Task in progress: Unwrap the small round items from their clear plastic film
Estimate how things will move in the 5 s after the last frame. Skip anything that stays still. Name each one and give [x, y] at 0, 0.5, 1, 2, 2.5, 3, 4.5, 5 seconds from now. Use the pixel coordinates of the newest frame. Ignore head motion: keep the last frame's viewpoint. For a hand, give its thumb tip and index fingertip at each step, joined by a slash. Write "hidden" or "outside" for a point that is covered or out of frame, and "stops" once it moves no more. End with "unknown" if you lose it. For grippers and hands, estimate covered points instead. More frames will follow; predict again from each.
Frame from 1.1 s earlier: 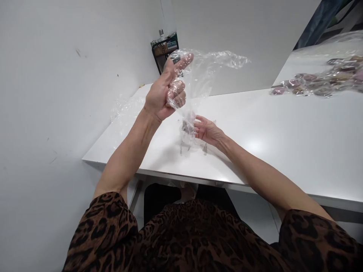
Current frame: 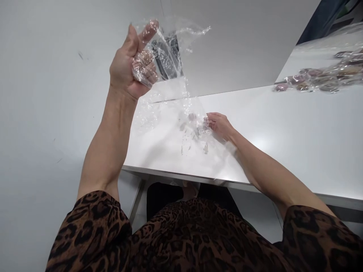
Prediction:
clear plastic film: [173, 72] hidden hidden [120, 109] [144, 128] hidden [134, 110] [134, 110]
small round pink item: [192, 118] [192, 118] [192, 118] [192, 118] [192, 118] [192, 118] [247, 122] [288, 83]
small round brown item: [199, 130] [199, 130] [199, 130] [199, 130] [199, 130] [198, 136] [241, 122] [290, 83]
right hand: [204, 116]/[208, 115] [204, 115]/[207, 115] [199, 117]/[200, 108] [192, 126]/[190, 125] [193, 130]/[191, 128] [196, 134]/[201, 132] [238, 119]/[251, 116] [286, 75]/[295, 70]

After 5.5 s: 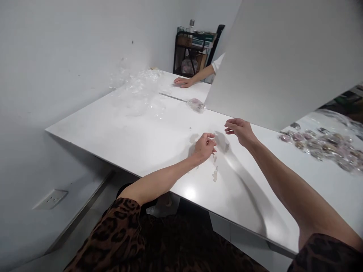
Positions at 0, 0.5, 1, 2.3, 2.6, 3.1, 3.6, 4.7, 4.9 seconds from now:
clear plastic film: [196, 105] [194, 105] [208, 120] [217, 145] [202, 147] [200, 158] [208, 160] [244, 97] [240, 97]
pair of small round pink and brown items: [196, 105] [196, 105] [210, 124] [216, 148] [204, 143] [204, 145] [214, 148] [211, 150] [206, 152]
left hand: [213, 140]/[214, 138] [209, 133]/[211, 130] [194, 117]/[200, 122] [213, 132]/[210, 134] [203, 134]/[203, 136] [205, 118]/[199, 134] [211, 142]/[196, 135] [226, 71]/[227, 69] [227, 53]/[229, 58]
right hand: [225, 124]/[226, 123] [199, 111]/[198, 107] [214, 127]/[219, 130] [233, 131]/[232, 140] [218, 177]/[206, 175] [212, 144]/[210, 146] [217, 145]/[219, 138] [233, 139]/[222, 140] [234, 135]/[222, 140]

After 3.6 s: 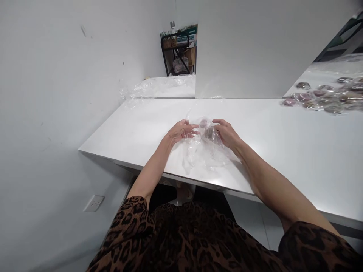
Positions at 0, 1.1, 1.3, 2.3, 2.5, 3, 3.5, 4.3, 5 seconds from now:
clear plastic film: [204, 144] [211, 78] [208, 79] [160, 130] [160, 141] [159, 152] [159, 150] [158, 150] [150, 152]
pair of small round pink and brown items: [209, 131] [211, 135] [206, 138] [208, 144] [207, 147] [238, 150] [294, 101] hidden hidden
left hand: [200, 125]/[188, 124] [183, 64]/[184, 63] [177, 52]/[181, 54] [128, 124]/[118, 127] [131, 135]/[121, 137] [131, 140]/[124, 140] [133, 140]/[124, 138] [139, 144]/[134, 142] [149, 154]/[146, 154]
right hand: [210, 128]/[212, 122] [226, 119]/[216, 122] [225, 114]/[215, 123] [205, 139]/[211, 137] [202, 153]/[211, 147] [234, 152]/[236, 147] [289, 89]/[296, 89] [188, 154]/[188, 155] [170, 155]/[170, 151]

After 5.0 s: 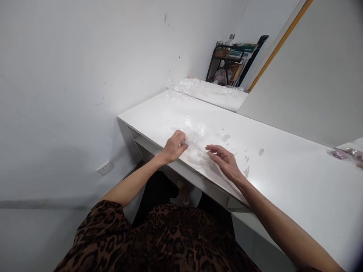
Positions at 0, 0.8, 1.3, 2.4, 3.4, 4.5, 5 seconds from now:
clear plastic film: [194, 144] [176, 60] [177, 89] stops
bunch of small shiny round items: hidden hidden hidden outside [355, 152] [361, 173] [322, 176]
left hand: [186, 145]/[183, 143] [173, 75]/[174, 65] [185, 107]/[182, 97] [224, 136]/[225, 133] [219, 127]/[218, 125] [218, 126]/[217, 125] [291, 173]/[283, 165]
right hand: [208, 154]/[205, 150] [209, 155]/[203, 155] [208, 155]/[203, 154] [220, 152]/[215, 152] [335, 153]/[334, 151] [339, 173]/[343, 169] [290, 178]/[284, 171]

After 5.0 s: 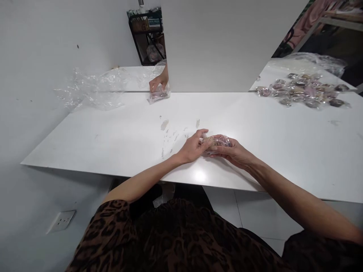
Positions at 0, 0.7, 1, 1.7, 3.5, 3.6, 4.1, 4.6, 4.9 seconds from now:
bunch of small shiny round items: [217, 143] [242, 127] [244, 119] [249, 95] hidden hidden hidden hidden hidden
clear plastic film: hidden [158, 95] [158, 95] [158, 95] [176, 116] [171, 117] [169, 125] [166, 117] [172, 117]
pair of small round pink and brown items: hidden [157, 96] [157, 96] [157, 96] [176, 121] [172, 120] [172, 122] [173, 121] [179, 120]
left hand: [213, 140]/[209, 134] [209, 136]/[208, 126] [203, 135]/[205, 127] [176, 118]/[179, 111] [170, 117]/[169, 111] [176, 122]/[163, 110] [155, 114]/[157, 113] [153, 114]/[156, 112] [145, 114]/[149, 111]
right hand: [212, 146]/[210, 140] [235, 122]/[239, 122] unknown

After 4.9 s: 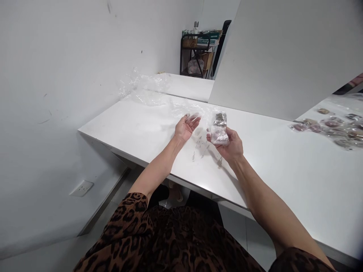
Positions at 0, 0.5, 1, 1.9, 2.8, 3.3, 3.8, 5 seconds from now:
clear plastic film: [210, 125] [206, 127] [207, 129] [204, 123] [193, 123] [209, 139] [213, 125] [206, 116]
pair of small round pink and brown items: [219, 128] [212, 126] [212, 128] [209, 129] [198, 126] [207, 146] [199, 131] [197, 113]
left hand: [186, 115]/[191, 113] [201, 120]/[211, 121] [196, 112]/[203, 109] [207, 110]/[197, 98] [197, 125]/[185, 103] [206, 138]/[192, 123] [200, 121]/[197, 118] [187, 117]/[194, 114]
right hand: [223, 126]/[218, 126] [216, 128]/[215, 129] [222, 125]/[222, 127] [217, 129]/[219, 128] [202, 142]/[205, 134] [248, 111]/[242, 122] unknown

